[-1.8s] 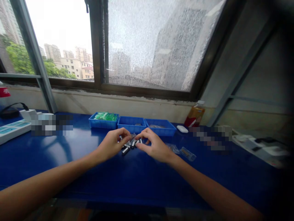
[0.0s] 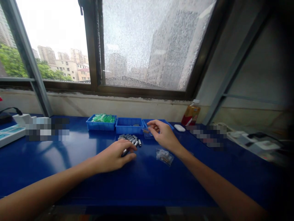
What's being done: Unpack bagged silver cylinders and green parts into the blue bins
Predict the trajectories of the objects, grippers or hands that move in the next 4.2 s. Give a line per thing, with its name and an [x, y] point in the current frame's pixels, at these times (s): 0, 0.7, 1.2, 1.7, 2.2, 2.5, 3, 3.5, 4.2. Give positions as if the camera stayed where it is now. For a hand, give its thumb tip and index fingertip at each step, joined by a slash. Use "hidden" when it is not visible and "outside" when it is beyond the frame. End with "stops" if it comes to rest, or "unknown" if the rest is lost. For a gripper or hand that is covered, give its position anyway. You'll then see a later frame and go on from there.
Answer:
small clear parts bag: [147, 132] [134, 141] [135, 137] [133, 138] [159, 119] [158, 126] hidden hidden hidden
small clear parts bag: [184, 152] [184, 152] [184, 152] [184, 152] [184, 152] [184, 152] [184, 152] [165, 146] [147, 132]
left hand: [135, 155]/[137, 152] [129, 143]/[134, 145] [131, 137]/[134, 144] [129, 140]/[131, 139] [131, 150]/[134, 146] [131, 153]/[133, 150] [132, 155]/[134, 153] [132, 157]/[134, 154] [134, 149]/[135, 150]
right hand: [149, 128]/[148, 126] [135, 143]/[133, 150] [141, 135]/[139, 136] [136, 139]/[139, 129] [164, 118]/[162, 117] [166, 120]/[168, 120] [171, 143]/[170, 140] [168, 143]/[165, 141] [146, 136]/[152, 136]

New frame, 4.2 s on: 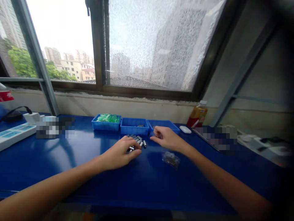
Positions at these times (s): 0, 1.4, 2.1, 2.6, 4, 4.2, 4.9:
small clear parts bag: [156, 133] [147, 141] hidden hidden hidden hidden hidden
small clear parts bag: [170, 158] hidden [171, 159] [156, 151] [137, 146] [137, 143] [166, 115]
small clear parts bag: [172, 161] [172, 161] [172, 161] [156, 153] hidden hidden [158, 151]
left hand: [141, 150]/[141, 150] [135, 139]/[138, 139] [139, 153]/[141, 147] [139, 153]/[143, 148] [140, 138]/[137, 142] [137, 139]/[134, 140] [140, 151]/[143, 152]
right hand: [152, 137]/[158, 137] [138, 143]/[140, 137] [169, 156]/[163, 144] [156, 142]/[152, 145] [144, 142]/[139, 144] [143, 143]/[138, 143] [171, 116]/[169, 114]

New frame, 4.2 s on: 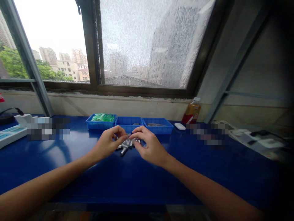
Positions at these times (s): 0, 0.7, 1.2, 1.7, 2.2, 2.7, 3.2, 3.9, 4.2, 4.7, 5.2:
small clear parts bag: [128, 141] [158, 112] [155, 125] hidden hidden hidden hidden hidden hidden hidden hidden
small clear parts bag: hidden [149, 148] [147, 146] [146, 130] [127, 136] [129, 135] [129, 133] [131, 141] [153, 116] [155, 124] hidden
pile of silver cylinders: [127, 147] [127, 147] [127, 147] [127, 147] [127, 147] [127, 147] [127, 147] [127, 147] [127, 147] [132, 142] [126, 140]
left hand: [129, 136]/[125, 138] [132, 149]/[134, 149] [132, 152]/[134, 152] [134, 150]/[135, 151] [126, 129]/[128, 138] [126, 134]/[126, 136] [124, 138]/[132, 143] [130, 141]/[131, 144] [128, 142]/[128, 132] [131, 148]/[134, 138] [130, 147]/[132, 135]
right hand: [134, 141]/[129, 140] [163, 114]/[161, 112] [151, 155]/[143, 141] [145, 129]/[143, 130] [135, 141]/[130, 145] [136, 149]/[140, 147] [132, 137]/[134, 144] [132, 141]/[132, 132] [153, 119]/[152, 117] [136, 147]/[130, 138] [139, 139]/[132, 128]

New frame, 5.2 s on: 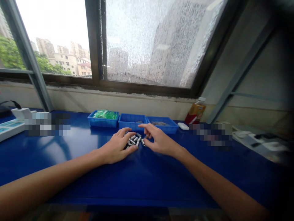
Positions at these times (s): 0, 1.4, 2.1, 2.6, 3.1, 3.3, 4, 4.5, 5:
silver cylinder: [143, 142] [144, 122] hidden hidden hidden hidden hidden hidden hidden
silver cylinder: hidden hidden [133, 138] [134, 138] [132, 135] [132, 138] [141, 123] hidden hidden
left hand: [136, 147]/[137, 134] [122, 148]/[120, 147] [131, 143]/[131, 142] [132, 142]/[134, 142] [131, 136]/[130, 142] [131, 135]/[128, 144] [123, 137]/[124, 138] [129, 135]/[130, 139] [129, 134]/[131, 137]
right hand: [145, 139]/[138, 127] [145, 122]/[145, 123] [136, 139]/[137, 145] [135, 144]/[137, 150] [134, 145]/[134, 139] [134, 141]/[133, 138] [139, 130]/[142, 123] [142, 130]/[145, 127] [139, 132]/[140, 128]

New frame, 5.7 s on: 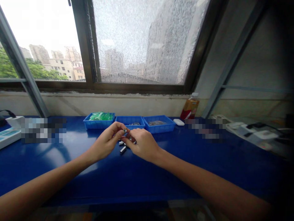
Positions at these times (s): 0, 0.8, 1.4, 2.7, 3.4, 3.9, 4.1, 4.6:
silver cylinder: [125, 132] [128, 137] [127, 134] [129, 134] [127, 134] [141, 123] [137, 124] hidden
silver cylinder: hidden hidden hidden hidden hidden [119, 141] [118, 141] [126, 136]
left hand: [123, 130]/[125, 130] [125, 137]/[128, 137] [125, 134]/[126, 131] [126, 135]/[129, 134] [126, 134]/[128, 133] [121, 143]/[121, 139] [120, 144]/[120, 143] [124, 134]/[123, 139]
right hand: [123, 139]/[129, 141] [129, 136]/[134, 144] [128, 137]/[130, 137] [129, 138]/[132, 142] [128, 138]/[129, 137] [142, 124]/[142, 123] [138, 127]/[138, 123] [129, 139]/[129, 136]

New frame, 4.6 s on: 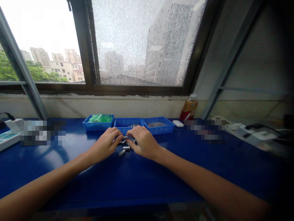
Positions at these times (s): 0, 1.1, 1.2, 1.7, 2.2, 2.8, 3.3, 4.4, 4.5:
silver cylinder: [125, 138] [138, 123] [140, 122] hidden hidden hidden hidden hidden hidden
silver cylinder: hidden [113, 141] [113, 142] [120, 134] [126, 137] [126, 136] [126, 137] [141, 124] [140, 125]
left hand: [123, 136]/[122, 141] [116, 144]/[115, 140] [115, 145]/[114, 142] [120, 137]/[122, 135] [124, 140]/[125, 138] [125, 140]/[125, 135] [124, 138]/[124, 137] [117, 144]/[116, 143] [117, 144]/[117, 144]
right hand: [128, 140]/[128, 137] [139, 125]/[140, 124] [141, 124]/[142, 123] [131, 136]/[130, 131] [128, 137]/[130, 140] [128, 138]/[129, 138] [128, 141]/[129, 139] [140, 124]/[142, 125] [141, 124]/[143, 125]

